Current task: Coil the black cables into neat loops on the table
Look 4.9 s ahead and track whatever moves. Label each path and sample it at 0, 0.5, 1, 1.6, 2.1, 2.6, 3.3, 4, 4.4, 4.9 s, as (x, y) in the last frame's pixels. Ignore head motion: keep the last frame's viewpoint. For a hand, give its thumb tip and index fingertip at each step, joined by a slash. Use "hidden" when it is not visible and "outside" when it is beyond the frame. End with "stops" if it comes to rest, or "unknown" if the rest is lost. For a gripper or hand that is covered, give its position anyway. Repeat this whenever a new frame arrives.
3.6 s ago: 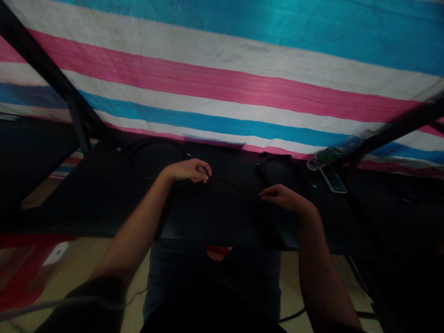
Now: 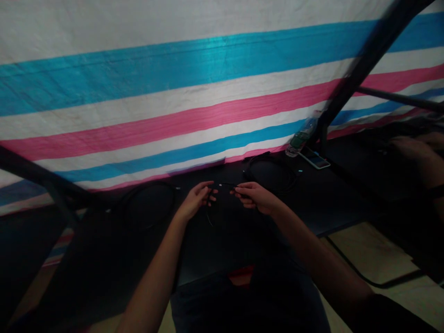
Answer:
black cable: (225, 205) (221, 210) (230, 223) (226, 222) (217, 216) (225, 231) (223, 221) (220, 208) (221, 209) (220, 199)
left hand: (210, 187)/(214, 183) (208, 185)/(207, 186) (223, 195)/(222, 195) (215, 197)/(215, 194) (210, 190)/(210, 195) (218, 199)/(217, 207) (212, 189)/(213, 197) (201, 190)/(204, 195) (205, 184)/(205, 190) (197, 183)/(198, 189)
right hand: (233, 190)/(234, 194) (231, 192)/(228, 193) (227, 196)/(224, 197) (227, 196)/(222, 195) (229, 201)/(221, 192) (224, 201)/(218, 200) (225, 193)/(223, 198) (229, 187)/(231, 194) (228, 190)/(231, 196) (250, 211)/(258, 214)

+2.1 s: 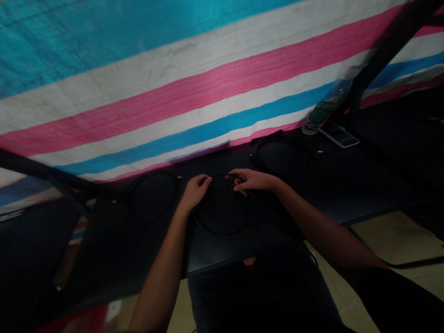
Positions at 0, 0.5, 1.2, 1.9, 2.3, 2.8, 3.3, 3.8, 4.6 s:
black cable: (222, 205) (230, 220) (228, 210) (225, 196) (226, 197) (224, 187) (223, 181) (222, 182) (232, 189)
left hand: (213, 178)/(214, 183) (222, 187)/(222, 195) (215, 177)/(217, 185) (204, 178)/(207, 183) (207, 172)/(208, 178) (199, 170)/(201, 177) (197, 170)/(198, 178) (194, 171)/(195, 179) (212, 188)/(205, 198)
right hand: (234, 190)/(225, 180) (229, 189)/(222, 188) (229, 181)/(228, 186) (235, 174)/(237, 181) (233, 176)/(237, 182) (258, 200)/(267, 202) (242, 169)/(246, 173) (302, 238)/(301, 241) (244, 226)/(240, 209)

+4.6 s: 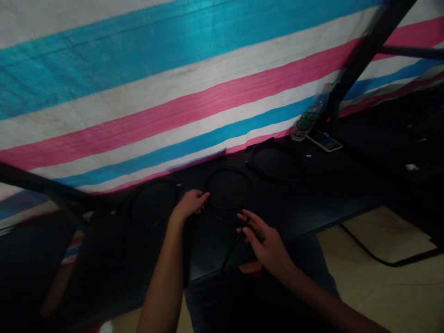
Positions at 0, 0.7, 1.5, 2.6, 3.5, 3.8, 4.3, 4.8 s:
black cable: (230, 194) (230, 197) (233, 191) (231, 193) (232, 190) (231, 187) (228, 189) (210, 193)
left hand: (211, 194)/(205, 205) (243, 279)/(243, 265) (195, 206)/(203, 201) (207, 190)/(206, 187) (208, 190)/(203, 189) (208, 190)/(205, 194) (208, 197)/(203, 195) (187, 203)/(184, 196)
right hand: (243, 228)/(239, 212) (253, 231)/(253, 224) (244, 221)/(236, 215) (246, 221)/(242, 218) (260, 203)/(255, 196) (248, 199)/(257, 189) (246, 191)/(251, 185) (232, 196)/(233, 193)

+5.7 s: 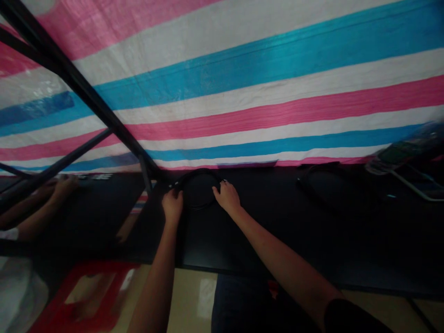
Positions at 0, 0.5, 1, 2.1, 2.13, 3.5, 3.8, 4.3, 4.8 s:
black cable: (338, 191) (338, 191) (356, 159) (255, 196) (255, 197) (271, 195) (277, 198) (271, 194) (273, 196)
left hand: (181, 191)/(178, 190) (246, 194)/(243, 184) (274, 196)/(275, 191) (243, 180)/(242, 183) (244, 180)/(243, 182) (267, 193)/(267, 193) (282, 245)/(284, 254) (295, 214)/(292, 205) (282, 222)/(292, 211)
right hand: (215, 187)/(218, 187) (308, 187)/(312, 185) (357, 172)/(354, 173) (296, 195)/(299, 201) (293, 195)/(297, 200) (310, 175)/(311, 172) (331, 169)/(325, 170) (299, 177)/(293, 176) (313, 172)/(310, 172)

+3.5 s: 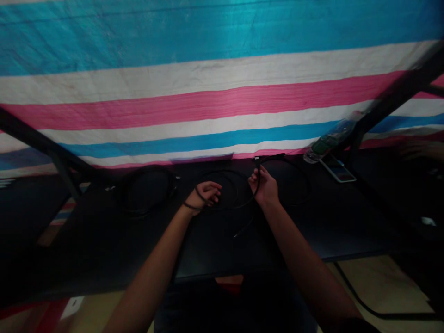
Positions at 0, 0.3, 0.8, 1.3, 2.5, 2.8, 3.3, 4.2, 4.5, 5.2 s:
black cable: (223, 191) (230, 193) (222, 191) (225, 192) (229, 193) (234, 189) (226, 195) (228, 200) (230, 201) (238, 203)
left hand: (220, 190)/(221, 189) (223, 247)/(228, 253) (243, 209)/(242, 200) (233, 218)/(242, 205) (208, 213)/(214, 215) (189, 194)/(199, 199) (207, 228)/(202, 235) (216, 183)/(216, 177) (209, 182)/(211, 184) (209, 186)/(199, 198)
right hand: (258, 169)/(259, 166) (275, 162)/(270, 163) (247, 172)/(243, 170) (259, 166)/(258, 166) (281, 162)/(279, 163) (277, 161)/(270, 166) (309, 164)/(304, 164) (232, 185)/(231, 185) (236, 181)/(239, 183) (247, 179)/(252, 182)

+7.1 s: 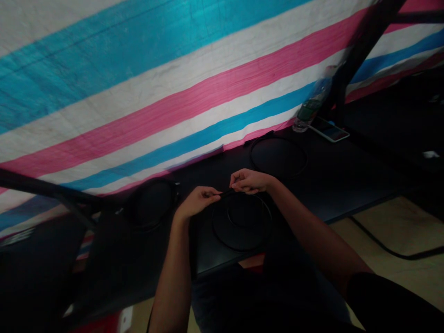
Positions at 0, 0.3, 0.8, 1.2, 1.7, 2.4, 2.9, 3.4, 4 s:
black cable: (242, 217) (244, 213) (240, 208) (246, 213) (243, 213) (245, 195) (244, 196) (252, 213) (244, 215)
left hand: (220, 197)/(222, 196) (206, 198)/(210, 195) (214, 182)/(216, 175) (202, 199)/(205, 198) (219, 187)/(220, 185) (219, 189)/(220, 186) (196, 191)/(199, 188) (212, 214)/(216, 213) (222, 195)/(224, 191)
right hand: (233, 187)/(233, 186) (233, 179)/(232, 179) (226, 174)/(225, 174) (233, 183)/(233, 184) (227, 184)/(226, 183) (229, 183)/(228, 183) (241, 178)/(242, 176) (244, 187)/(242, 188) (232, 185)/(233, 185)

